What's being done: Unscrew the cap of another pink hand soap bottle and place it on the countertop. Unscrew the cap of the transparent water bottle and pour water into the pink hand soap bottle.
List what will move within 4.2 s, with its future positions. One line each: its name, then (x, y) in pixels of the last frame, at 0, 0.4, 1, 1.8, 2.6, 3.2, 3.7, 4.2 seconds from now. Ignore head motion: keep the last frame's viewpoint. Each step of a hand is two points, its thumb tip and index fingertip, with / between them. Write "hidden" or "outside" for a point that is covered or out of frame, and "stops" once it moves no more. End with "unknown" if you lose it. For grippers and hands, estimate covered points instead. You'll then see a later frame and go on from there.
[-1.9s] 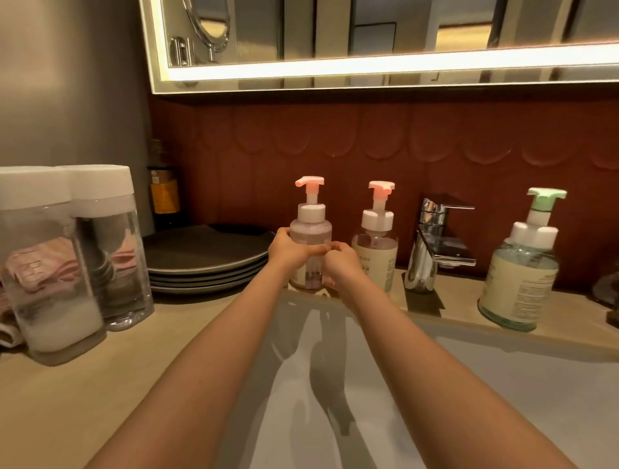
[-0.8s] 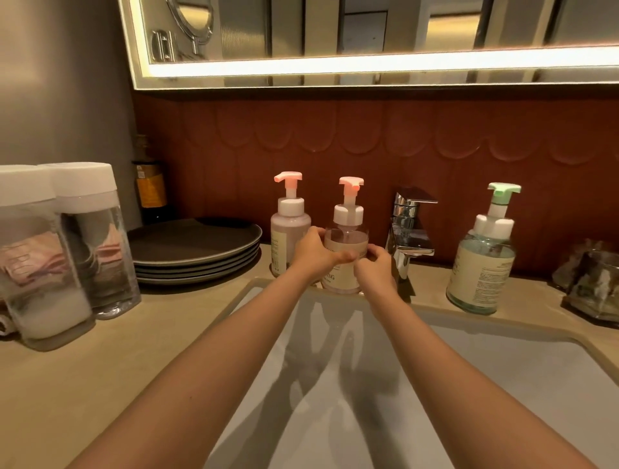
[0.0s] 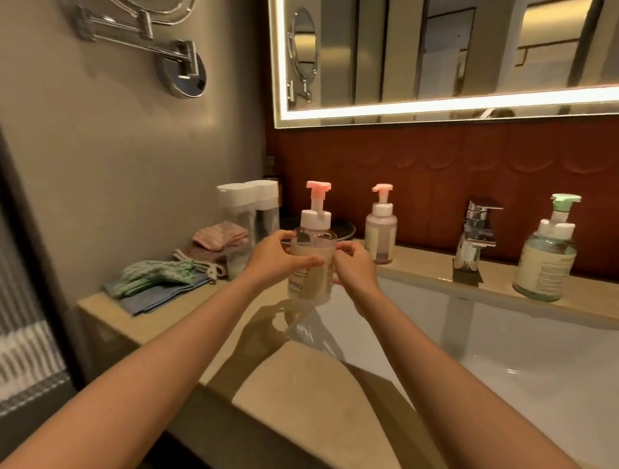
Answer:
pink hand soap bottle: (312, 266) (260, 310) (258, 313) (254, 316) (257, 315) (256, 313) (261, 310) (262, 312)
pink and white pump cap: (316, 205) (261, 240) (260, 243) (251, 247) (255, 242) (151, 227) (196, 273) (227, 287)
left hand: (326, 253)/(296, 229) (271, 299)/(249, 267) (266, 259)/(266, 240) (243, 238)/(231, 224) (271, 256)/(246, 229) (172, 215)/(163, 232) (216, 264)/(186, 268) (228, 277)/(189, 278)
right hand: (333, 250)/(331, 243) (268, 280)/(282, 254) (237, 300)/(268, 257) (230, 303)/(262, 262) (234, 302)/(267, 262) (233, 304)/(271, 258) (245, 313)/(275, 259) (278, 290)/(275, 265)

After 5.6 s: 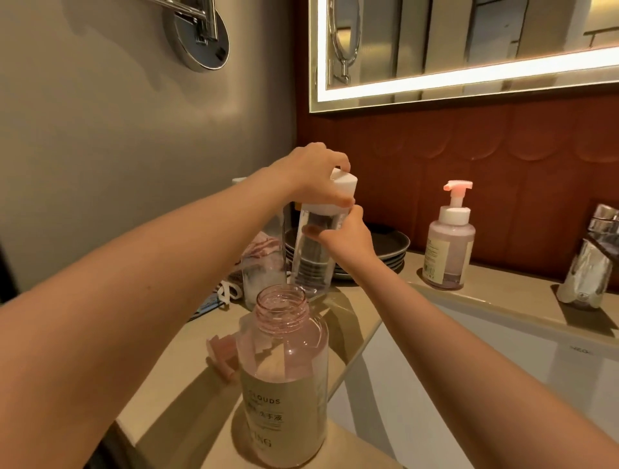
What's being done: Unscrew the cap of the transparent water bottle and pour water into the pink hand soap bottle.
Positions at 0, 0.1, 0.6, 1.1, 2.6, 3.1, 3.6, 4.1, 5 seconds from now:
transparent water bottle: (318, 247) (327, 236) (369, 241) hidden hidden hidden hidden hidden hidden
white water bottle cap: (339, 184) (348, 169) (377, 148) (345, 194) (348, 184) (230, 193) (164, 343) (133, 377) (133, 377)
left hand: (357, 197)/(351, 164) (366, 185)/(359, 151) (397, 170)/(381, 137) (363, 199)/(371, 187) (365, 207)/(348, 189) (270, 205)/(236, 175) (200, 336)/(170, 297) (259, 254)/(237, 222) (334, 268)/(312, 238)
right hand: (305, 223)/(340, 206) (311, 210)/(346, 193) (331, 210)/(363, 188) (307, 262)/(329, 232) (306, 259)/(336, 229) (306, 259)/(338, 229) (302, 259)/(335, 231) (285, 259)/(322, 230) (232, 393)/(312, 294)

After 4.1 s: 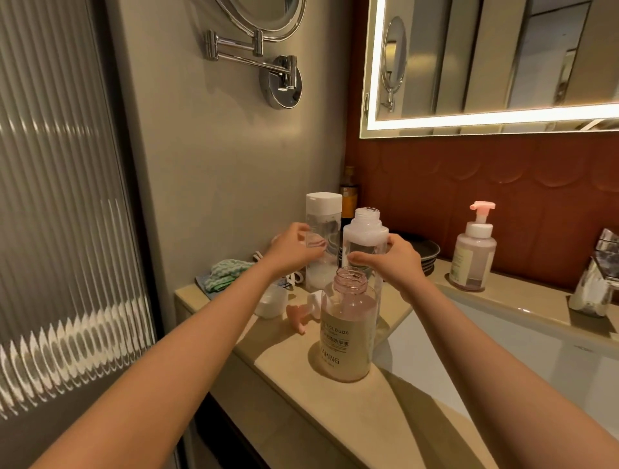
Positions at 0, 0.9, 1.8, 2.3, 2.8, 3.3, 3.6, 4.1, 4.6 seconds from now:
pink hand soap bottle: (347, 330) (349, 332) (389, 321) (363, 311) (357, 311) stops
transparent water bottle: (365, 263) (360, 261) (321, 301) (305, 297) (296, 300) (288, 297) (283, 289) (284, 274) (283, 272)
left hand: (327, 249)/(309, 225) (380, 262)/(364, 240) (355, 287)/(324, 247) (340, 284)/(312, 243) (333, 296)/(322, 238) (324, 294)/(322, 243) (317, 289)/(322, 250) (316, 278)/(328, 247) (314, 276)/(329, 247)
right hand: (346, 252)/(371, 235) (320, 326)/(365, 276) (368, 315)/(407, 283) (345, 309)/(380, 281) (337, 309)/(365, 282) (339, 308)/(371, 277) stops

